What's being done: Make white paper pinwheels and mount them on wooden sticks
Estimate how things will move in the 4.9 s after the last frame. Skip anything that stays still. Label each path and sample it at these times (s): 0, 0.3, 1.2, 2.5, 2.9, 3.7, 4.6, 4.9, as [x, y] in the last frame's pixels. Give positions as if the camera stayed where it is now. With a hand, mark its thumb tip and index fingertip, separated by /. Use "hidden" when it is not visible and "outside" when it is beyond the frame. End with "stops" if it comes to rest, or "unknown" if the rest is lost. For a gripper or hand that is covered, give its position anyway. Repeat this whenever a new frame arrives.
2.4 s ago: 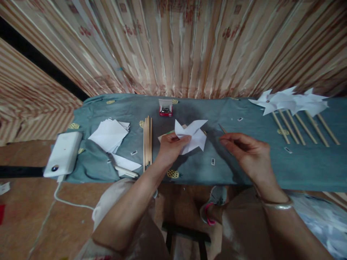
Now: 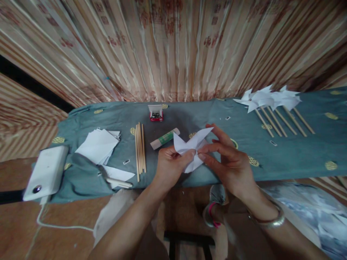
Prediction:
right hand: [200, 155]/[199, 155] [200, 155]/[199, 154] [200, 154]/[200, 153] [200, 155]/[196, 149] [196, 157]/[195, 150] [193, 154]/[192, 151] [192, 157]/[194, 152] [192, 158]/[194, 153]

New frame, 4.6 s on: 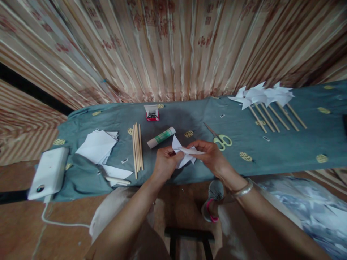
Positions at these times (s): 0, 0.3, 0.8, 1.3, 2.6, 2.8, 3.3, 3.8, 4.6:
left hand: [187, 153]/[187, 151] [187, 152]/[187, 153] [189, 152]/[187, 152] [191, 151]/[187, 148] [192, 152]/[187, 148] [191, 151]/[187, 147] [191, 150]/[187, 146] [190, 149]/[186, 147] [186, 149]/[183, 144]
right hand: [185, 154]/[188, 150] [185, 155]/[188, 150] [187, 154]/[189, 149] [188, 151]/[190, 148] [187, 149]/[186, 144] [187, 149]/[187, 143] [187, 150]/[187, 143] [186, 151]/[186, 143] [183, 146]/[182, 140]

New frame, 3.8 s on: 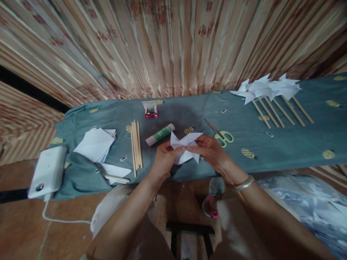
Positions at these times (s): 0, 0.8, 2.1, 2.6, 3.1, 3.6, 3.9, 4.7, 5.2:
white paper pinwheel: [186, 147] [183, 144] [181, 141] [187, 135] [189, 135] [192, 138] [195, 152] [189, 179] [187, 177]
wooden stick: [140, 144] [140, 144] [140, 144] [140, 144] [139, 145] [135, 147] [146, 164] [185, 197] [186, 197]
left hand: [190, 147]/[185, 145] [185, 146]/[182, 141] [183, 141]/[180, 138] [140, 135]/[142, 130] [139, 138]/[139, 131] [137, 138]/[136, 131] [150, 153]/[150, 150] [187, 181]/[192, 186] [185, 179]/[190, 185]
right hand: [186, 148]/[185, 140] [182, 144]/[182, 137] [181, 140]/[181, 135] [188, 134]/[189, 132] [190, 135]/[192, 131] [193, 138]/[197, 134] [195, 152]/[197, 148] [198, 175]/[194, 175] [194, 171]/[190, 169]

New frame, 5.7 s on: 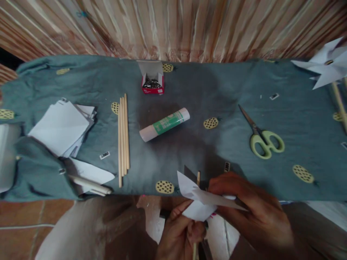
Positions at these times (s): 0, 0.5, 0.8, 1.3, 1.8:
left hand: [195, 208]/[200, 206] [200, 207]/[204, 216] [200, 208]/[205, 212] [200, 207]/[204, 207] [201, 209]/[204, 212]
right hand: [216, 198]/[211, 194] [214, 190]/[207, 189] [213, 190]/[206, 188] [215, 192]/[204, 188] [216, 195]/[206, 189]

